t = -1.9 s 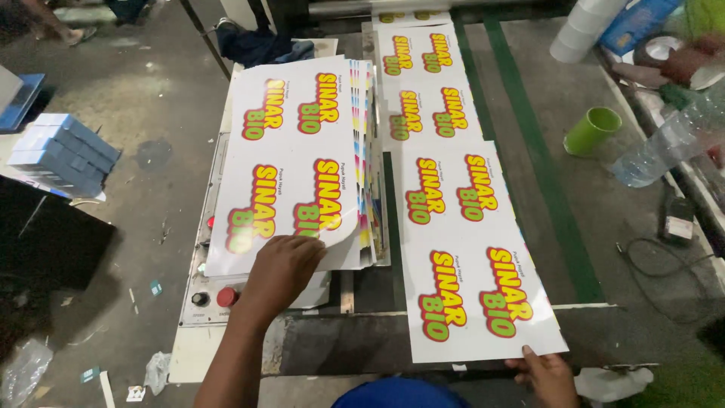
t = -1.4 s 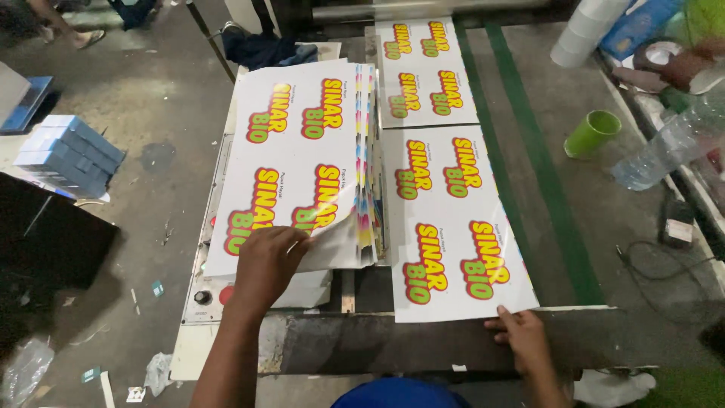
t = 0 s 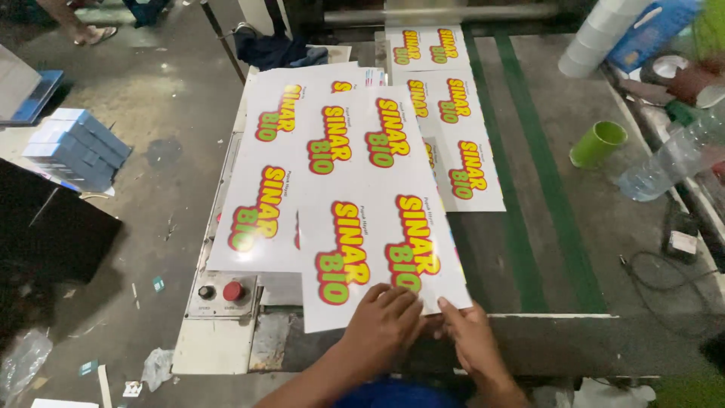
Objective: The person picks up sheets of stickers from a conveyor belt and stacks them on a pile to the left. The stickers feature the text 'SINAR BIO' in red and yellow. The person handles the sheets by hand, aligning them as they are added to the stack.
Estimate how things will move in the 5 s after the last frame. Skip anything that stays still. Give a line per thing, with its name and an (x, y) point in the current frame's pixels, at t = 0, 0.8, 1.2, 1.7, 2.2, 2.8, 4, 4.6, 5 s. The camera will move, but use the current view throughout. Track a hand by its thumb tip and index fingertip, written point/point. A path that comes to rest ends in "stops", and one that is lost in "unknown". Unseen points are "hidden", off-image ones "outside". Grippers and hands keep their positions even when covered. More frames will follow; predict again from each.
SINAR BIO sticker sheet: (372, 195) (472, 243) (465, 233) (430, 66) stops
SINAR BIO sticker sheet: (283, 164) (302, 158) (304, 161) (293, 162) (353, 204) (436, 234) (457, 229) (444, 177) (444, 177)
SINAR BIO sticker sheet: hidden hidden hidden (292, 171) (292, 171) (292, 171) (314, 175) (320, 202) (347, 215)
left hand: (419, 321)/(417, 304) (317, 261)/(316, 253) (312, 258)/(311, 251) (297, 253)/(295, 242) (422, 330)/(413, 311) (326, 280)/(316, 251) (319, 264)/(314, 259) (372, 299)/(369, 292) (429, 336)/(421, 326)
right hand: (442, 302)/(433, 301) (536, 353)/(535, 349) (518, 339)/(515, 339) (518, 315)/(520, 308) (433, 313)/(421, 311) (511, 332)/(504, 327) (509, 331)/(507, 329) (479, 323)/(475, 309) (438, 321)/(431, 323)

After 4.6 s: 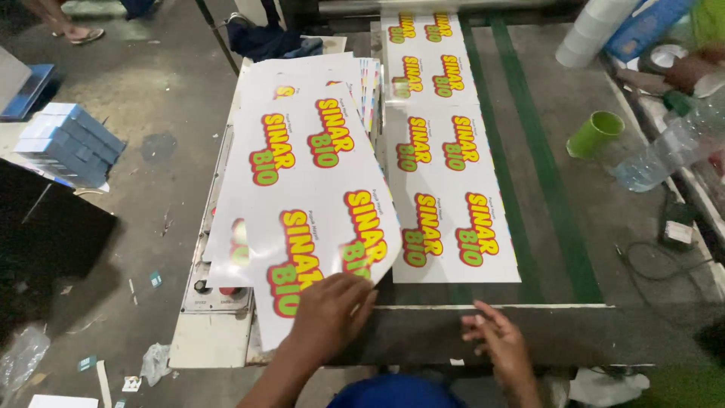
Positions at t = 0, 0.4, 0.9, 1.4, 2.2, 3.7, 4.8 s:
SINAR BIO sticker sheet: (317, 198) (346, 210) (422, 223) (472, 243) (458, 227) (425, 30) (425, 30)
SINAR BIO sticker sheet: (240, 181) (240, 181) (240, 181) (301, 157) (309, 165) (409, 239) (464, 248)
SINAR BIO sticker sheet: hidden hidden hidden hidden (302, 58) (302, 58) (302, 162)
left hand: (372, 295)/(369, 288) (430, 333)/(421, 322) (340, 286)/(329, 256) (314, 260)/(313, 250) (332, 268)/(328, 263) (340, 277)/(328, 259) (325, 270)/(321, 266)
right hand: (479, 318)/(475, 304) (438, 316)/(431, 318) (514, 325)/(506, 324) (542, 352)/(539, 347) (514, 334)/(511, 330) (508, 330)/(503, 324) (527, 355)/(527, 349)

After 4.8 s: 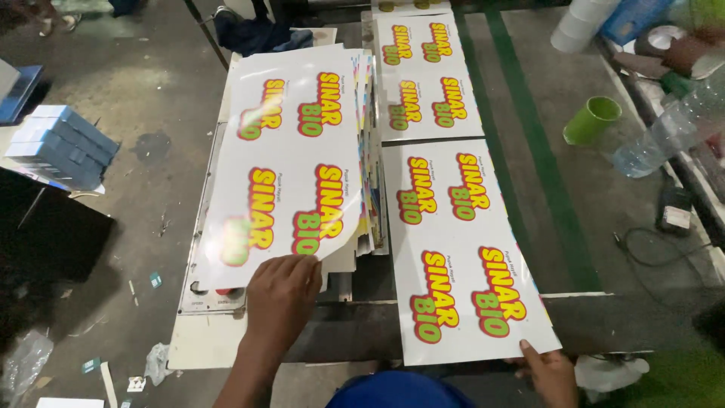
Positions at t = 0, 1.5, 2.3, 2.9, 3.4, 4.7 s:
SINAR BIO sticker sheet: (455, 240) (411, 78) stops
SINAR BIO sticker sheet: (289, 159) (378, 224) (463, 242) (455, 240) (446, 202) (392, 44)
SINAR BIO sticker sheet: hidden (264, 159) (280, 160) (283, 162) (279, 163) (258, 181)
left hand: (316, 268)/(312, 264) (378, 301)/(375, 282) (318, 264)/(312, 259) (315, 281)/(308, 260) (308, 273)/(305, 270) (338, 275)/(333, 267)
right hand: (523, 343)/(523, 336) (479, 317)/(469, 315) (534, 346)/(530, 338) (519, 347)/(516, 340) (506, 292)/(503, 289) (424, 302)/(416, 287)

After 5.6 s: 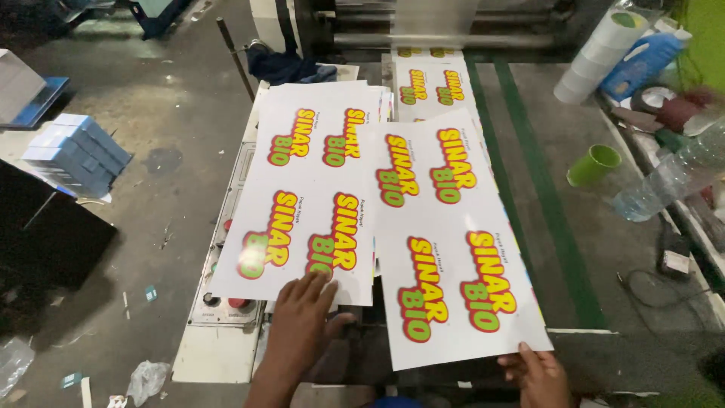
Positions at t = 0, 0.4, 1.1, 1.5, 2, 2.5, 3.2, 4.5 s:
SINAR BIO sticker sheet: (442, 227) (474, 258) (464, 196) (481, 165) stops
SINAR BIO sticker sheet: (308, 184) (317, 181) (310, 184) (347, 198) (398, 230) (480, 257) (465, 244) (475, 95)
SINAR BIO sticker sheet: hidden hidden (286, 204) (286, 204) (286, 204) (339, 180) (341, 189) (416, 252)
left hand: (348, 317)/(333, 284) (314, 299)/(317, 284) (291, 269)/(287, 261) (382, 305)/(379, 292) (423, 352)/(420, 328) (331, 308)/(329, 287) (320, 287)/(317, 277) (370, 318)/(364, 300)
right hand: (521, 346)/(516, 338) (536, 367)/(531, 362) (503, 281)/(497, 277) (461, 316)/(452, 305) (466, 329)/(458, 328) (527, 368)/(523, 359) (502, 341)/(498, 340) (493, 347)/(486, 345)

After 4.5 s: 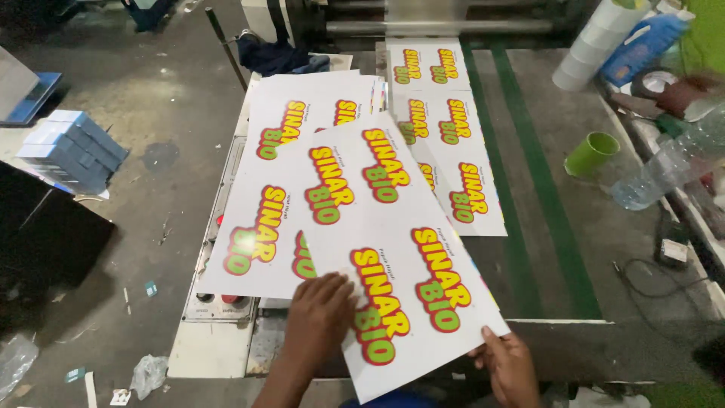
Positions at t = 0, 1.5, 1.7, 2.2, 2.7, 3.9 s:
SINAR BIO sticker sheet: (377, 238) (455, 229) (459, 219) (450, 176) stops
SINAR BIO sticker sheet: (272, 176) (302, 182) (300, 186) (297, 183) (360, 222) (461, 262)
SINAR BIO sticker sheet: hidden (353, 275) (353, 275) (353, 275) (353, 275) (313, 187)
left hand: (359, 306)/(353, 288) (302, 278)/(299, 275) (294, 275)/(279, 276) (318, 283)/(311, 276) (428, 354)/(423, 322) (323, 285)/(316, 281)
right hand: (486, 330)/(479, 328) (514, 327)/(510, 332) (524, 328)/(527, 318) (492, 327)/(488, 314) (441, 326)/(433, 322) (535, 366)/(535, 362)

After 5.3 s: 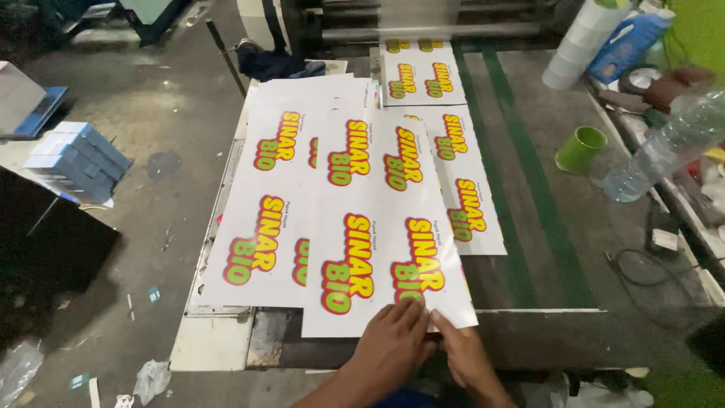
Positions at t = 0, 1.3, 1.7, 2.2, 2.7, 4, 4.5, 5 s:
SINAR BIO sticker sheet: (379, 213) (466, 270) (459, 253) (466, 82) stops
SINAR BIO sticker sheet: (281, 187) (299, 192) (300, 199) (297, 204) (334, 231) hidden (461, 238) (450, 200)
SINAR BIO sticker sheet: hidden (312, 94) (312, 94) (312, 94) (312, 94) (312, 94) (305, 162) (301, 165)
left hand: (428, 342)/(422, 310) (323, 291)/(320, 281) (323, 298)/(319, 289) (318, 303)/(314, 292) (413, 342)/(412, 325) (399, 280)/(398, 267) (334, 277)/(330, 264) (323, 263)/(318, 256)
right hand: (437, 315)/(432, 299) (518, 372)/(520, 356) (506, 325)/(505, 319) (519, 312)/(512, 301) (423, 335)/(410, 321) unknown

